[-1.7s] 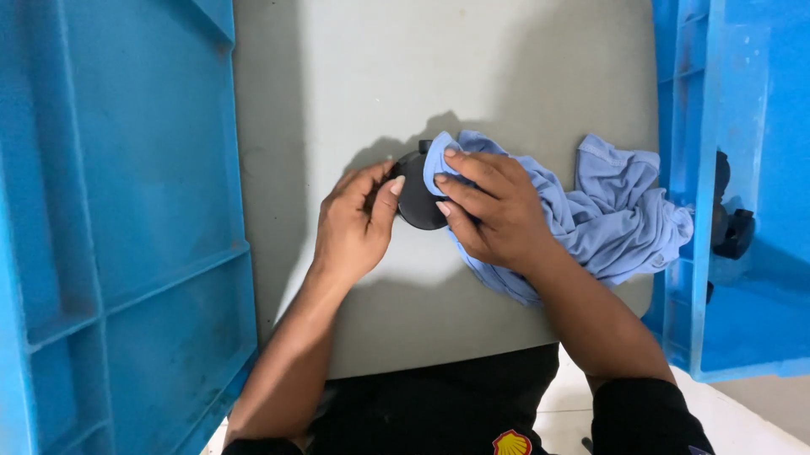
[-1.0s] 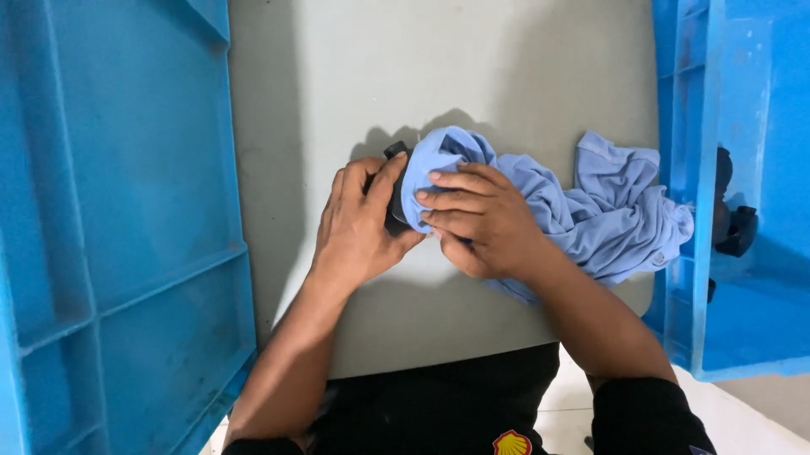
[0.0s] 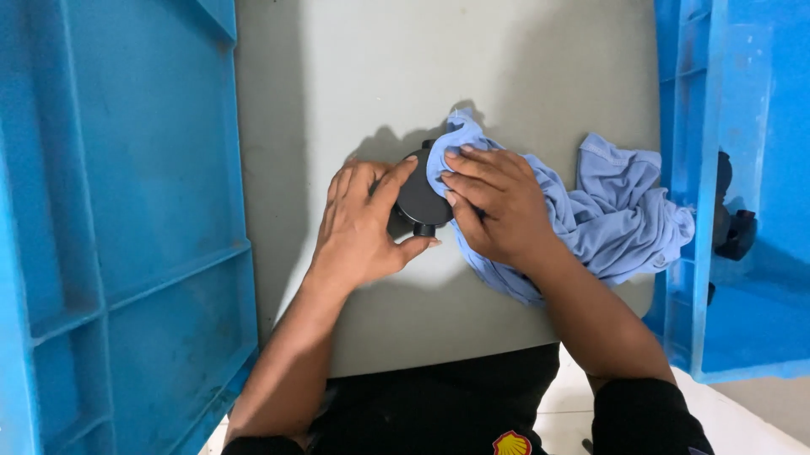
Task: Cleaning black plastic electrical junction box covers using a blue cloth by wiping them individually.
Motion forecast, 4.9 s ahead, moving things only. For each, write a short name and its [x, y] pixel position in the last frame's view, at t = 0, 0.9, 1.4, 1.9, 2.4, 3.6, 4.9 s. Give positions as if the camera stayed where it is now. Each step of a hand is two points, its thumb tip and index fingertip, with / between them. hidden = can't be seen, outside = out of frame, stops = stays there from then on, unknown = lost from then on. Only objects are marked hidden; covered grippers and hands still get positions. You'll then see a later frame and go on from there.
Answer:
stack of round black plastic covers: [425, 191] [406, 159] [423, 194] [423, 196] [413, 222] [403, 209] [424, 219]
left hand: [427, 238]/[414, 163] [431, 232]/[418, 153] [432, 238]/[405, 155] [434, 245]/[411, 158] [433, 247]/[418, 161] [438, 243]/[405, 147] [380, 175]/[393, 173]
right hand: [451, 192]/[443, 181] [428, 237]/[421, 232] [445, 201]/[438, 186] [447, 194]/[439, 173] [431, 235]/[426, 218] [418, 262]/[416, 221] [430, 251]/[432, 178]

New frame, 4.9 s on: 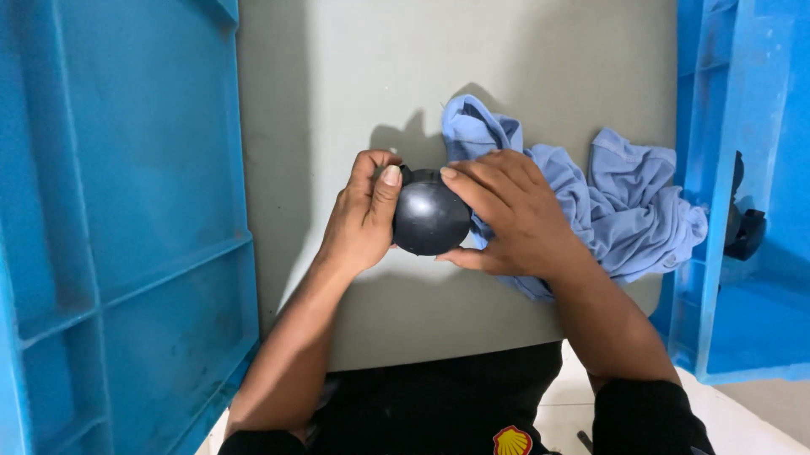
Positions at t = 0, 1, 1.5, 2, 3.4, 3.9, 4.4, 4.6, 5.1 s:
stack of round black plastic covers: [430, 214] [436, 188] [432, 186] [432, 181] [721, 341] outside outside [773, 257] [735, 274]
left hand: [386, 168]/[400, 165] [446, 255]/[407, 140] [421, 234]/[416, 141] [428, 227]/[416, 137] [652, 359]/[737, 292] [766, 352]/outside outside [800, 260]/outside [704, 273]/[737, 254]
right hand: [436, 246]/[441, 171] [449, 240]/[495, 195] [436, 226]/[443, 162] [441, 219]/[442, 171] [677, 375]/[767, 323] [758, 365]/outside [763, 300]/outside [732, 291]/outside [722, 306]/[761, 251]

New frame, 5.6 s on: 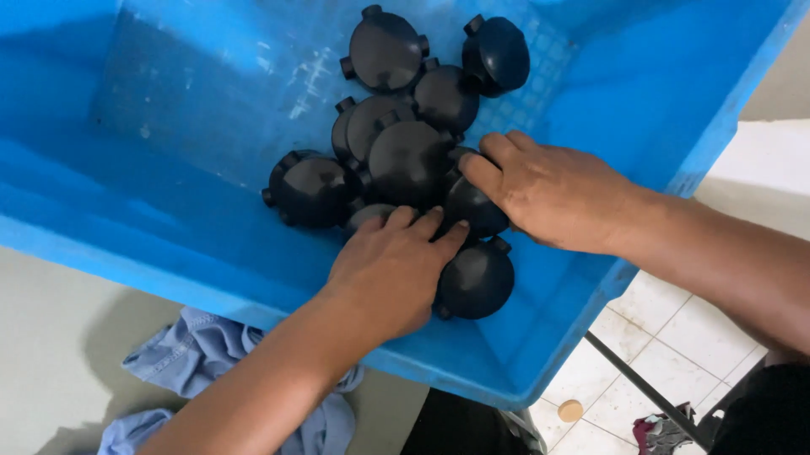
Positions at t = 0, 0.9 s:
stack of round black plastic covers: [478, 200] [495, 202]
left hand: [435, 279]/[466, 224] [466, 269]/[475, 221]
right hand: [506, 200]/[459, 162] [507, 209]/[480, 180]

